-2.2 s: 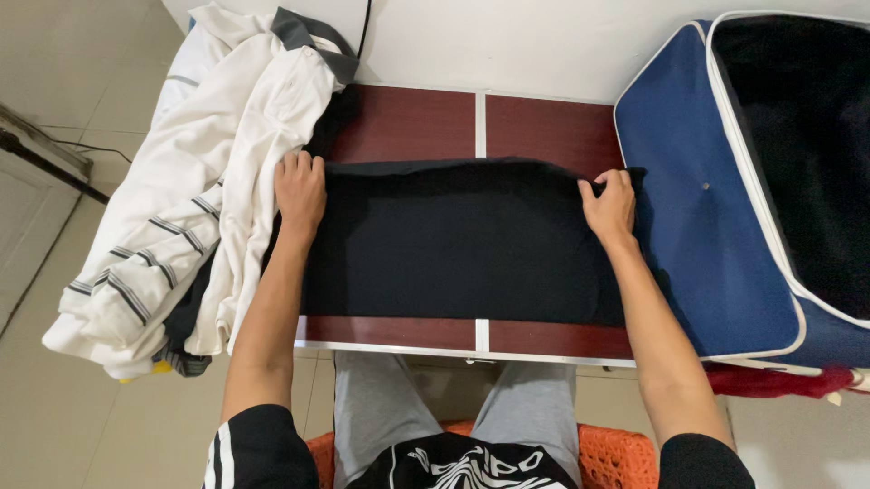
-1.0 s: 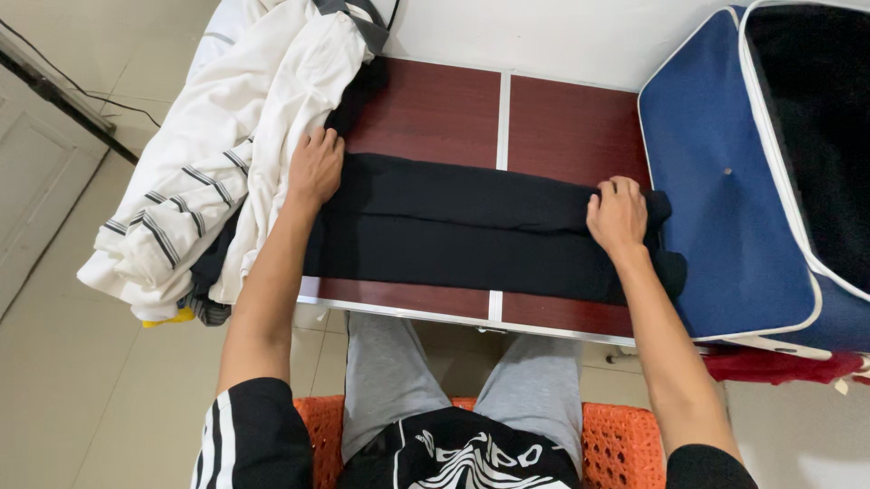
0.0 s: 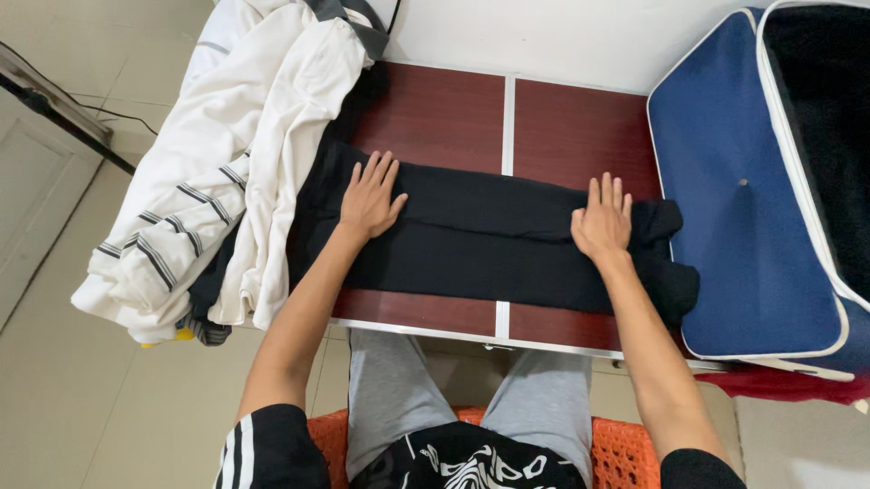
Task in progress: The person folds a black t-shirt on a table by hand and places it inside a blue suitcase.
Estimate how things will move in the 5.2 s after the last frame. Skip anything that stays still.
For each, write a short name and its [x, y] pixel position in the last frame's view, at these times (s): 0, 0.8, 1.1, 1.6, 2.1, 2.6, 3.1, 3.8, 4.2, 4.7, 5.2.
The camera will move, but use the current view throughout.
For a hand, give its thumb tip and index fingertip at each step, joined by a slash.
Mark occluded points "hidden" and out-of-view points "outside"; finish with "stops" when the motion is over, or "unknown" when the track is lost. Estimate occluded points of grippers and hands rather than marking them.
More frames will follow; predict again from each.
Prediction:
left hand: [403, 195]/[391, 159] [403, 198]/[356, 156] [402, 198]/[354, 157] [407, 192]/[359, 156] [577, 224]/[560, 178] [462, 206]/[439, 164] [408, 202]/[378, 160] [405, 201]/[374, 160] [405, 200]/[376, 158] [492, 231]/[489, 197] [460, 242]/[449, 200]
right hand: [579, 209]/[597, 178] [494, 208]/[524, 172] [570, 210]/[606, 182] [590, 210]/[631, 188] [591, 211]/[633, 188] [591, 216]/[632, 194] [583, 207]/[614, 189] [489, 211]/[515, 177] [588, 223]/[620, 198] [507, 226]/[519, 196] [542, 241]/[557, 210]

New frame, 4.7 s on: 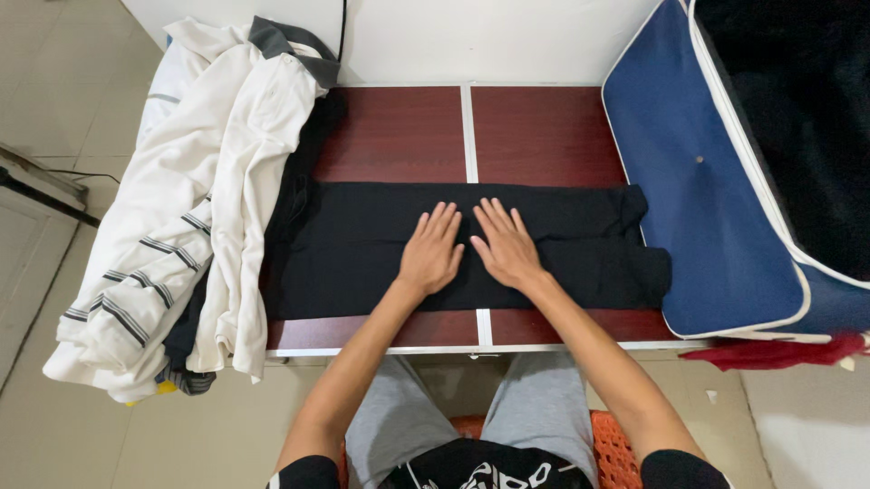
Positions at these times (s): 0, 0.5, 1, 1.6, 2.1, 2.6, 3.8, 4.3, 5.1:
left hand: [461, 246]/[454, 212] [431, 260]/[415, 220] [363, 254]/[340, 218] [530, 287]/[517, 243] [464, 288]/[449, 245] [401, 292]/[380, 254] [333, 335]/[310, 326] [305, 312]/[274, 299] [315, 277]/[269, 259]
right hand: [476, 239]/[484, 207] [512, 249]/[524, 216] [560, 251]/[584, 217] [540, 254]/[550, 221] [542, 256]/[553, 224] [543, 260]/[554, 227] [545, 248]/[553, 217] [448, 209]/[451, 196] [299, 217]/[314, 212]

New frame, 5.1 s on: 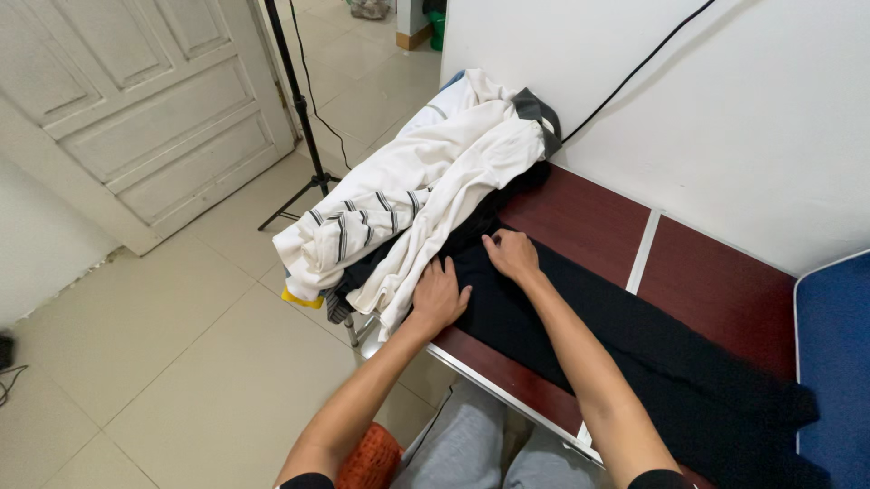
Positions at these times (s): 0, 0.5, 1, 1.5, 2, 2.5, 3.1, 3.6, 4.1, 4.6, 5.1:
black t-shirt: [605, 340] [603, 333] [609, 339] [627, 354] [632, 362] [656, 372] [664, 386] [670, 388] [668, 386] stops
left hand: [469, 289]/[445, 255] [457, 274]/[449, 257] [447, 278]/[447, 259] [478, 281]/[474, 263] [544, 313]/[537, 306] [615, 356]/[606, 350] [662, 400]/[653, 390] [546, 369]/[540, 358] [537, 369]/[529, 362] [589, 317]/[594, 291] [586, 305]/[586, 274]
right hand: [484, 238]/[493, 240] [471, 223]/[477, 236] [476, 223]/[478, 232] [513, 234]/[511, 238] [560, 262]/[563, 262] [625, 303]/[632, 299] [675, 342]/[684, 338] [652, 412]/[665, 418] [637, 424]/[651, 432] [631, 364]/[637, 365] [593, 296]/[605, 275]

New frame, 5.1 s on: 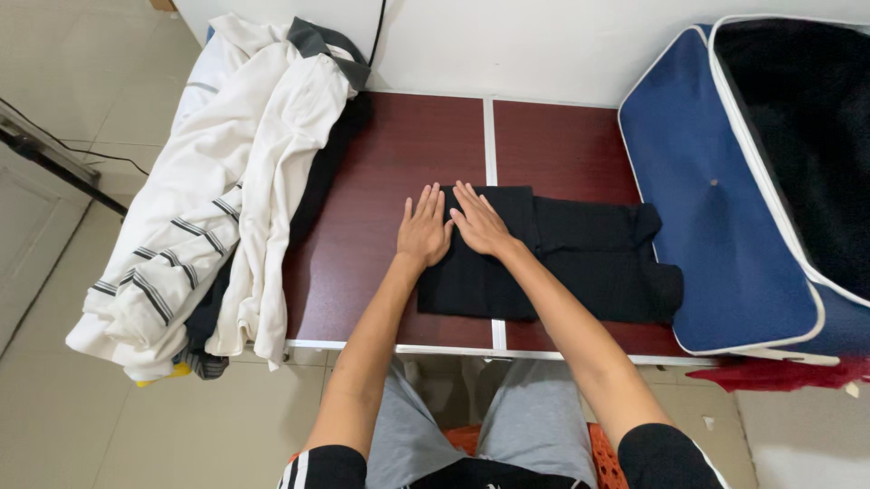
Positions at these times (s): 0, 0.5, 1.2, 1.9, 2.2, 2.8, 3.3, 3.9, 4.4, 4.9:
left hand: [451, 222]/[439, 192] [449, 223]/[434, 192] [441, 219]/[432, 190] [522, 270]/[518, 231] [501, 288]/[498, 245] [445, 279]/[429, 234] [441, 281]/[422, 233] [453, 212]/[436, 181] stops
right hand: [452, 211]/[455, 185] [499, 213]/[514, 186] [489, 253]/[496, 220] [530, 266]/[534, 234] [530, 268]/[535, 237] [453, 261]/[461, 225] [491, 288]/[506, 250] [459, 215]/[467, 186] [493, 219]/[511, 192] [520, 260]/[522, 231]

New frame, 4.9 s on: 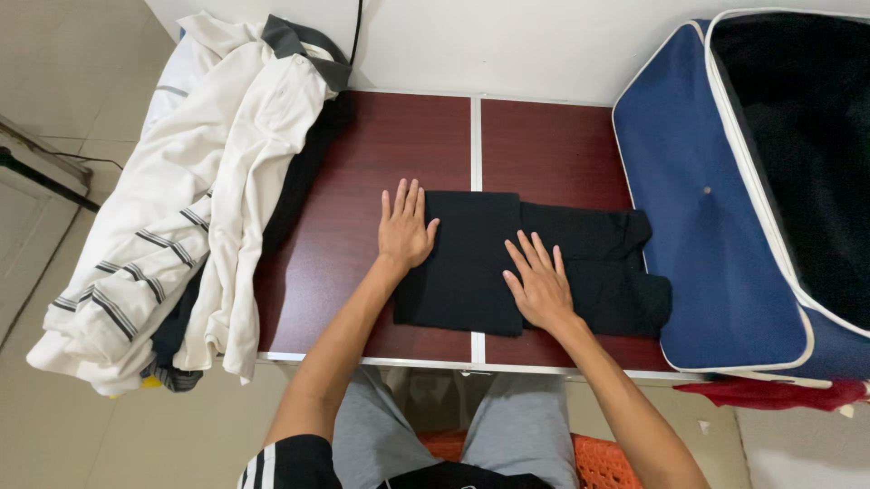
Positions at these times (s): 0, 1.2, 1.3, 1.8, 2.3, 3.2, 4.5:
black t-shirt: [526, 266] [469, 258] stops
left hand: [435, 219]/[418, 185] [418, 273]/[405, 228] [414, 273]/[401, 228] [470, 263]/[452, 220] [519, 273]/[511, 233] [544, 270]/[532, 232] [566, 264]/[556, 225]
right hand: [506, 271]/[509, 241] [451, 265]/[453, 236] [451, 264]/[455, 236] [605, 242]/[608, 239] [607, 247]/[604, 242] [597, 227]/[604, 227] [601, 200]/[609, 190]

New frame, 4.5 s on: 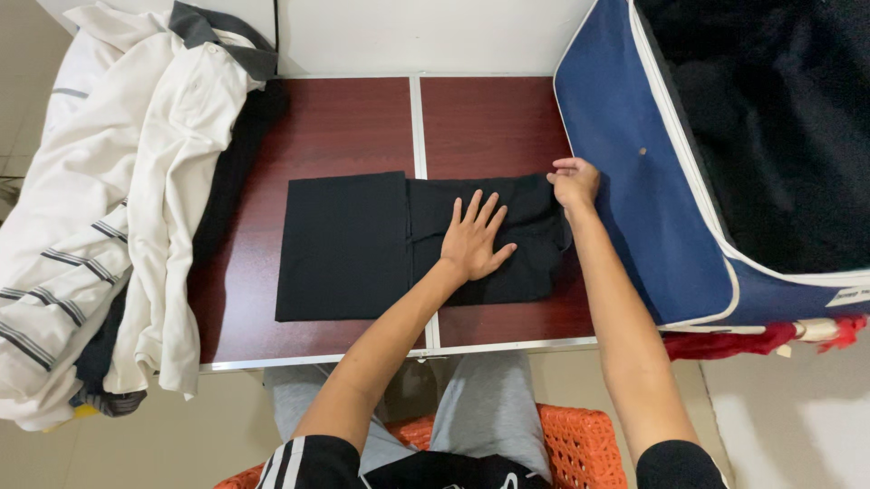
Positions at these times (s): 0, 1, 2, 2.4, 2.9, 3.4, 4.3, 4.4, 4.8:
left hand: [514, 245]/[501, 206] [535, 291]/[535, 251] [531, 307]/[531, 279] [538, 307]/[535, 282] [524, 284]/[526, 263] [497, 254]/[488, 217] [410, 218]/[405, 183] [411, 219]/[403, 184] [414, 219]/[415, 189]
right hand: [548, 175]/[555, 164] [570, 249]/[576, 255] [581, 278]/[581, 276] [570, 280]/[580, 260] [560, 269]/[556, 255] [537, 208]/[540, 187] [409, 206]/[414, 175] [418, 214]/[425, 182] [491, 208]/[511, 176]

